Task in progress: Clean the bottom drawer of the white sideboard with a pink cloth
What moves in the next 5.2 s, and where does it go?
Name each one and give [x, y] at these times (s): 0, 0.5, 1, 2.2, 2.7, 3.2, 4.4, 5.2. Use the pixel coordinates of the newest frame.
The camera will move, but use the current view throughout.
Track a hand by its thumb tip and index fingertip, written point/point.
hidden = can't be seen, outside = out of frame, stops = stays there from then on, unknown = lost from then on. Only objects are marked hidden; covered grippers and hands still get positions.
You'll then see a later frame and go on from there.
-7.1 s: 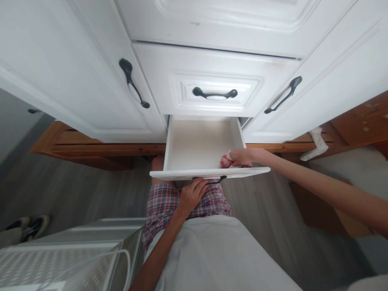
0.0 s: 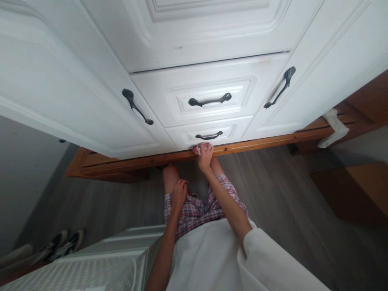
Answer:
pink cloth: [199, 149] [279, 180] [269, 203] hidden [173, 103] [172, 115] [196, 97] [198, 126]
white drawer with black handle: [210, 93] [210, 93] [208, 94] [213, 131] [221, 136] stops
left hand: [185, 184]/[189, 184] [192, 132]/[197, 122] [212, 114]/[213, 101] [228, 187]/[231, 174] [225, 188]/[229, 173] [227, 189]/[233, 175] [225, 186]/[233, 173] [224, 185]/[232, 173]
right hand: [202, 149]/[200, 146] [275, 182]/[283, 182] [272, 197]/[271, 204] unknown

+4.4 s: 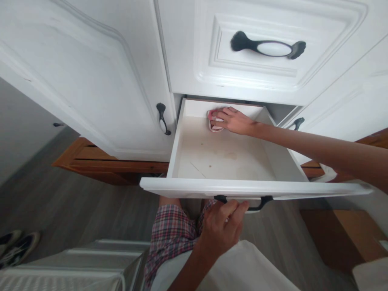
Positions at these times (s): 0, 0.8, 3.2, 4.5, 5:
pink cloth: [214, 120] [212, 147] [205, 163] [185, 159] [187, 146]
right hand: [220, 129]/[210, 124] [214, 152]/[205, 148] [191, 162]/[198, 164] [186, 182]/[194, 171] [180, 152]/[183, 147]

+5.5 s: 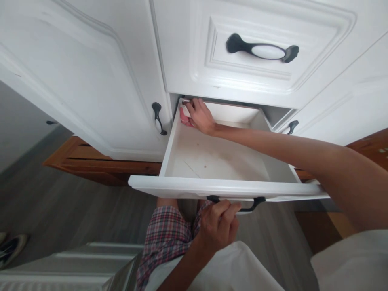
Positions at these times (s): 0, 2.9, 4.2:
pink cloth: [186, 116] [355, 98] [170, 111]
white drawer with black handle: [227, 166] [224, 141] [224, 124]
left hand: [230, 213]/[239, 206] [228, 166]/[233, 162] [188, 207]/[194, 207]
right hand: [188, 117]/[184, 105] [366, 107]/[305, 114] [178, 113]/[178, 99]

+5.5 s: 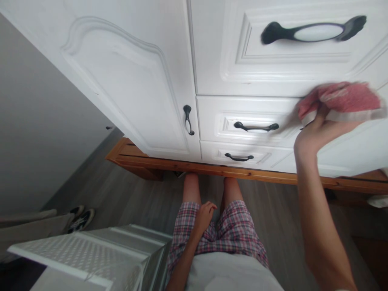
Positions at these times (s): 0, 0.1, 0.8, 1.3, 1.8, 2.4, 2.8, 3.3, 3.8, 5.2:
pink cloth: hidden hidden hidden [293, 215] [368, 234] [325, 192] [231, 165] [211, 146] [209, 157] hidden
white drawer with black handle: [241, 156] [241, 156] [241, 156] [241, 156] [242, 155] [241, 171] [241, 186] [244, 185] [242, 189] [242, 189]
left hand: [211, 208]/[217, 210] [212, 208]/[218, 210] [211, 205]/[216, 208] [232, 172]/[236, 162] [239, 168]/[242, 159] [242, 205]/[245, 191] [239, 215]/[245, 210] stops

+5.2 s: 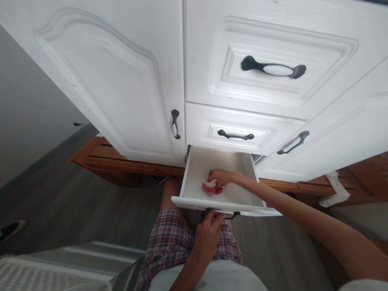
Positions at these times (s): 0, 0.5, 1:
pink cloth: hidden [220, 176] [230, 157]

